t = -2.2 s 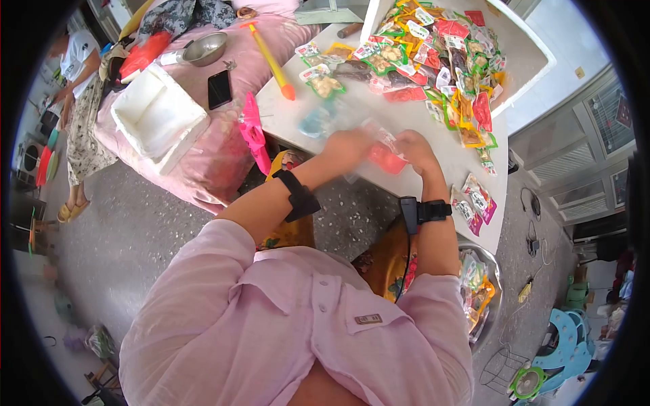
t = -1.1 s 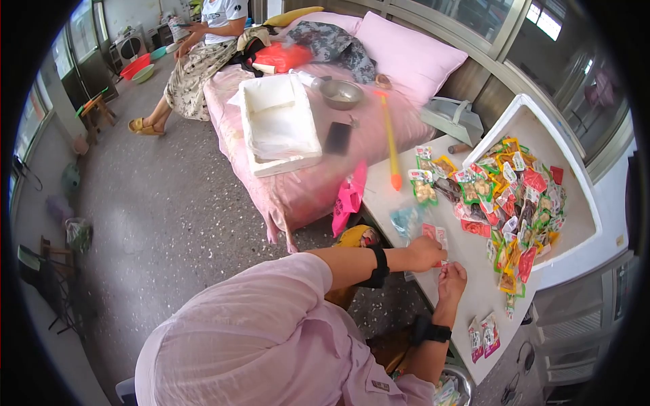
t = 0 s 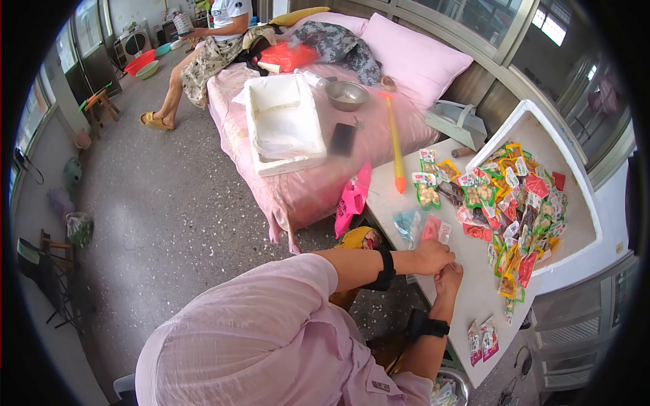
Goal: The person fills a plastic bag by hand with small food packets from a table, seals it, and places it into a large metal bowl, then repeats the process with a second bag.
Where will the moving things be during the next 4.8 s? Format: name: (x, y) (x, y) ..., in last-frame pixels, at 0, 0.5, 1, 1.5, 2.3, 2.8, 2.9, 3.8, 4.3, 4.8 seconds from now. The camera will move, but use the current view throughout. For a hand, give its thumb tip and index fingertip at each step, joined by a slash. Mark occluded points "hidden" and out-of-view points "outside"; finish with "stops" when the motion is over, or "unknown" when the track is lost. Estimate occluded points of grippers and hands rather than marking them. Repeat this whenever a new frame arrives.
clear zip bag: (437, 235) (436, 233) (434, 231) (441, 232) (441, 231) (443, 222) (443, 223) (443, 231) stops
red snack packet: (437, 231) (436, 229) (434, 227) (441, 228) (437, 221) (436, 216) (436, 217) (446, 224) stops
left hand: (443, 267)/(443, 260) (445, 265)/(445, 262) (442, 264)/(444, 258) (444, 264)/(444, 260) (447, 252)/(449, 246) (454, 243)/(456, 237) (453, 245)/(456, 238) (436, 259)/(437, 256) stops
right hand: (445, 260)/(447, 257) (450, 253)/(453, 252) (447, 255)/(460, 253) (447, 252)/(459, 255) (458, 249)/(456, 252) (461, 238)/(462, 239) (461, 239)/(463, 240) (473, 262)/(474, 255) (472, 237)/(474, 233) (477, 227)/(477, 226)

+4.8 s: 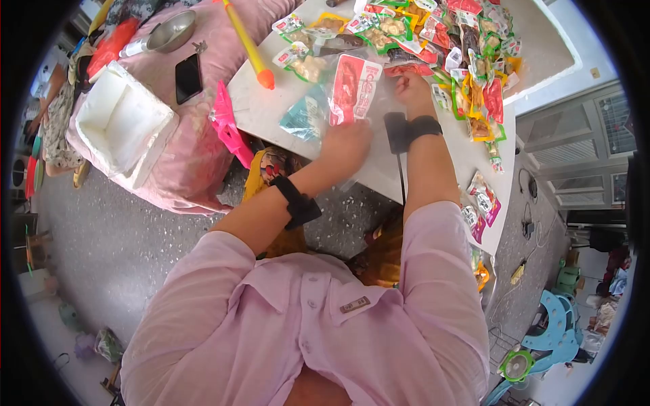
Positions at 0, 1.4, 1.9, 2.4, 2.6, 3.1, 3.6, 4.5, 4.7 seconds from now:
clear zip bag: (354, 99) (358, 114) (358, 116) (363, 121) (368, 124) (363, 125) (363, 120) (365, 110) (366, 107)
red snack packet: (353, 90) (356, 99) (356, 100) (361, 102) (364, 105) (367, 112) (369, 107) (376, 101) (379, 100)
red snack packet: (408, 70) (418, 156) (410, 149) (401, 158) (409, 161) (357, 125) (355, 114) (358, 105) (360, 102)
left hand: (364, 138)/(364, 136) (367, 128)/(368, 119) (371, 129)/(370, 121) (370, 133)/(369, 127) (379, 141)/(375, 136) (398, 157)/(398, 148) (388, 152)/(390, 146) (379, 156)/(383, 149) (381, 154)/(380, 150)
right hand: (404, 73)/(404, 71) (402, 168)/(411, 168) (383, 160)/(390, 156) (421, 168)/(418, 165) (429, 170)/(428, 166) (386, 154)/(381, 147) (398, 161)/(391, 158) (492, 110)/(493, 109) (508, 121)/(513, 124)

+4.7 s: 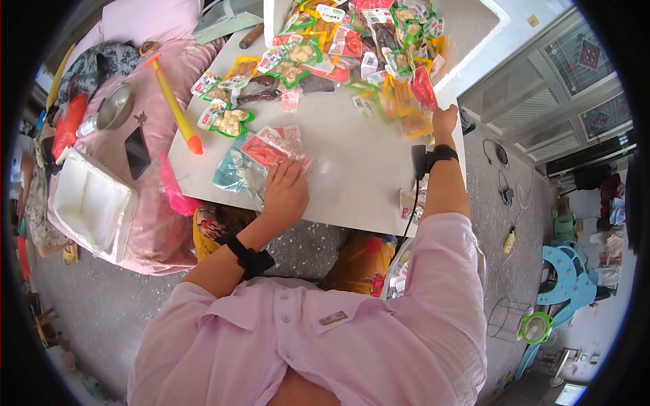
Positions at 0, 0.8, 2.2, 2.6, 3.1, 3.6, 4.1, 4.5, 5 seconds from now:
clear zip bag: (278, 150) (274, 158) (284, 171) (284, 172) (289, 175) (294, 179) (298, 185) (291, 175) (291, 175)
red snack packet: (269, 149) (262, 154) (266, 163) (267, 163) (274, 162) (274, 163) (281, 176) hidden hidden
red snack packet: (424, 88) (425, 99) (322, 192) (326, 198) (323, 210) (328, 207) (309, 181) hidden hidden
left hand: (303, 189)/(301, 186) (299, 192)/(302, 182) (298, 183)/(296, 174) (298, 194)/(298, 188) (301, 200)/(299, 197) (300, 197)/(302, 190) (329, 224)/(333, 219) (327, 206)/(326, 200) (317, 204)/(316, 196)
right hand: (441, 107)/(448, 108) (443, 120)/(443, 121) (343, 221)/(343, 221) (347, 220)/(355, 210) (349, 213)/(360, 198) (353, 219)/(356, 211) (349, 202)/(355, 192) (330, 189)/(345, 173) (337, 179)/(341, 169)

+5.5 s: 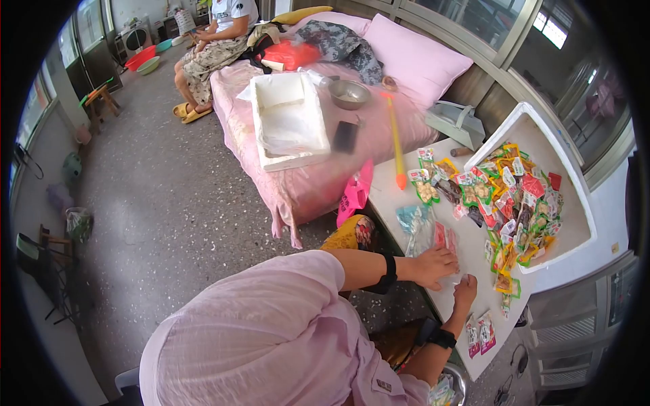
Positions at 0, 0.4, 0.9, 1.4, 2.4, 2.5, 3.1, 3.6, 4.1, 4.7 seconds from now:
clear zip bag: (445, 252) (448, 256) (457, 258) (483, 234) (434, 247) (435, 248) (418, 248) (418, 263) (417, 271) (417, 278)
left hand: (438, 286)/(455, 269) (440, 266)/(449, 261) (449, 259)/(452, 255) (478, 225)/(472, 221) (408, 246)/(415, 246) (411, 244)/(416, 245) (410, 239)/(401, 243) (404, 247)/(395, 251) (409, 257)/(401, 262) (411, 264)/(410, 262)
right hand: (466, 277)/(465, 274) (466, 279)/(466, 279) (482, 271)/(478, 272) (513, 242)/(510, 245) (476, 239)/(472, 241) (477, 242)/(475, 243) (437, 280)/(438, 268) (411, 276)/(420, 259) (411, 285)/(420, 269) (421, 287)/(432, 274)

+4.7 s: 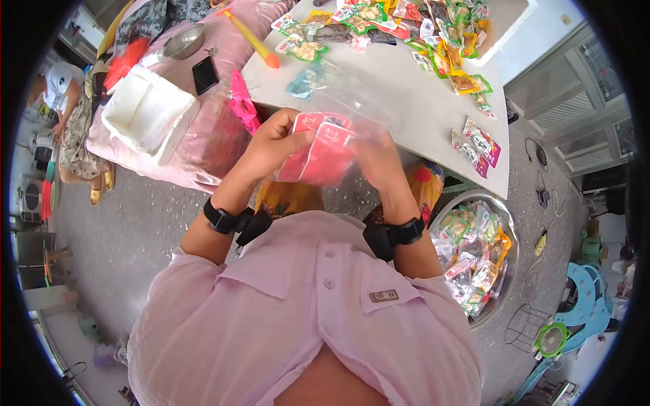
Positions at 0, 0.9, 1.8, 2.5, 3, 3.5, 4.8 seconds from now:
clear zip bag: (335, 136) (366, 166) (417, 217) (487, 298) (477, 298) hidden hidden
left hand: (310, 127)/(309, 126) (344, 167)/(353, 160) (385, 205)/(390, 194) (334, 182)/(335, 178) (333, 183)/(333, 179) (322, 172)/(324, 168) (327, 120)/(331, 100)
right hand: (351, 141)/(355, 119) (375, 139)/(378, 136) (439, 220)/(441, 217) (499, 303)/(497, 305) (463, 312)/(464, 313) (467, 207)/(468, 206) (401, 116)/(421, 115)

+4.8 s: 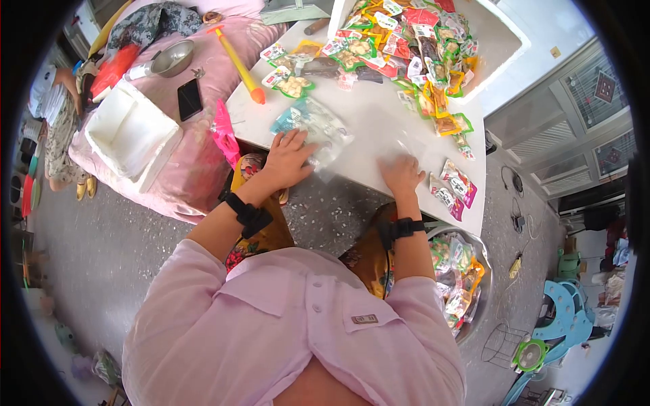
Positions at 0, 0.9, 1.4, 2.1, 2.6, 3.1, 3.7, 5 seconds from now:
second clear zip bag: (391, 140) (398, 145) (385, 142) (381, 154) (376, 130) (303, 142) (310, 140) (301, 141)
pack of clear bags with blue top: (314, 130) (314, 130) (314, 130) (325, 117) (350, 101) (346, 105) stops
left hand: (309, 166)/(315, 146) (319, 162)/(317, 143) (326, 163)/(330, 146) (333, 153)/(333, 128) (328, 104)/(334, 107) (275, 131)/(266, 120) (309, 164)/(309, 152) (337, 150)/(333, 149)
right hand: (382, 162)/(402, 159) (397, 167)/(406, 167) (408, 148)/(407, 146) (404, 169)/(403, 165) (397, 152)/(397, 147) (329, 168)/(331, 167) (344, 161)/(354, 155) (328, 162)/(340, 147)

